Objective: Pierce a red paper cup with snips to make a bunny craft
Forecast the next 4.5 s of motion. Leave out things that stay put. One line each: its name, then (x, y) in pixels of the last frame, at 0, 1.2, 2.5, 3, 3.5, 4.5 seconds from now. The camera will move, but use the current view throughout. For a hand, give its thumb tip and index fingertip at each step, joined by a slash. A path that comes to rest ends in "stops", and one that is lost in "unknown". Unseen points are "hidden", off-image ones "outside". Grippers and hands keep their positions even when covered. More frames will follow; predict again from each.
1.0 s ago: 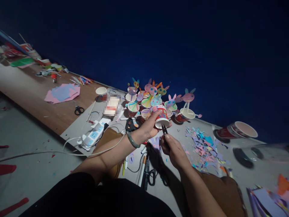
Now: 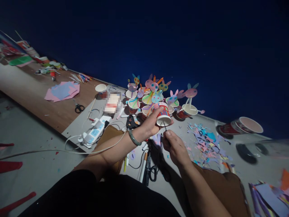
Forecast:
black snips: (166, 129) (166, 128) (168, 128) (169, 128) (172, 129) (172, 129)
left hand: (164, 106)/(166, 109) (169, 109)/(162, 105) (172, 114)/(170, 112) (169, 110)/(170, 111) (170, 112)/(172, 110) (173, 113)/(172, 111)

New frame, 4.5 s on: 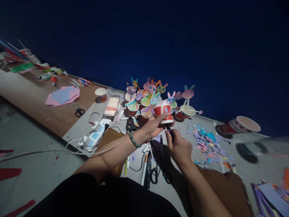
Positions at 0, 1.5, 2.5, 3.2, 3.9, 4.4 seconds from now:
red paper cup: (163, 112) (164, 113) (176, 125) (177, 129) (172, 125) (171, 125)
black snips: (170, 130) (170, 130) (207, 132) (201, 131) (186, 132) (181, 129)
left hand: (170, 114)/(170, 112) (169, 113)/(169, 111) (170, 124)/(179, 125) (178, 135)/(183, 116) (177, 127)/(173, 115) (176, 127)/(172, 115)
right hand: (165, 131)/(170, 137) (166, 132)/(170, 136) (189, 132)/(197, 130) (188, 133)/(189, 134) (180, 136)/(184, 139) (180, 134)/(182, 140)

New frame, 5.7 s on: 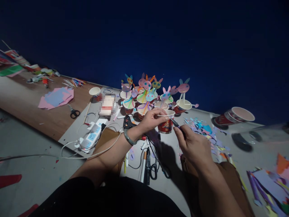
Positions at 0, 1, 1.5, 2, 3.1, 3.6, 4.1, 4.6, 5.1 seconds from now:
red paper cup: (166, 121) (161, 117) (161, 115) (160, 115) (161, 114) stops
black snips: (176, 124) (171, 123) (170, 122) (169, 122) (171, 122) (171, 122) (172, 122) (172, 122) (176, 123)
left hand: (171, 116)/(166, 120) (164, 117)/(165, 118) (165, 117)/(165, 118) (164, 117)/(165, 118) (164, 117)/(166, 118) (164, 118)/(166, 118) (166, 118)/(166, 118) (166, 117)/(166, 118) (165, 112)/(163, 113)
right hand: (174, 129)/(179, 135) (168, 126)/(173, 133) (170, 125)/(173, 133) (169, 124)/(172, 133) (168, 124)/(174, 131) (169, 125)/(174, 131) (170, 125)/(175, 132) (170, 125)/(174, 131) (173, 127)/(177, 132)

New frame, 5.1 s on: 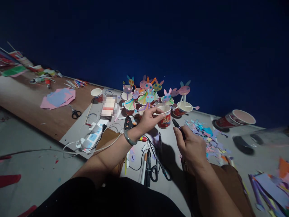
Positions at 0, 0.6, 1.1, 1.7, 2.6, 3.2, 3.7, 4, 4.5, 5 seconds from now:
red paper cup: (163, 117) (165, 119) (163, 117) (164, 118) (164, 118) (173, 132) (168, 133) (169, 134) (172, 132) (174, 128)
black snips: (177, 125) (175, 125) (173, 124) (173, 124) (173, 125) (205, 125) (206, 128) (205, 130) (202, 136) (205, 143)
left hand: (166, 114)/(164, 115) (169, 119)/(166, 119) (168, 120)/(167, 120) (169, 121)/(167, 121) (169, 121)/(168, 122) (172, 121)/(170, 121) (171, 123)/(171, 122) (168, 125)/(169, 125) (168, 133)/(165, 129) (172, 133)/(175, 112)
right hand: (174, 129)/(177, 134) (172, 129)/(177, 133) (172, 128)/(176, 136) (175, 125)/(173, 135) (172, 127)/(172, 136) (183, 126)/(197, 134) (181, 131)/(195, 137) (179, 132)/(196, 138) (178, 137)/(195, 142) (180, 138)/(197, 146)

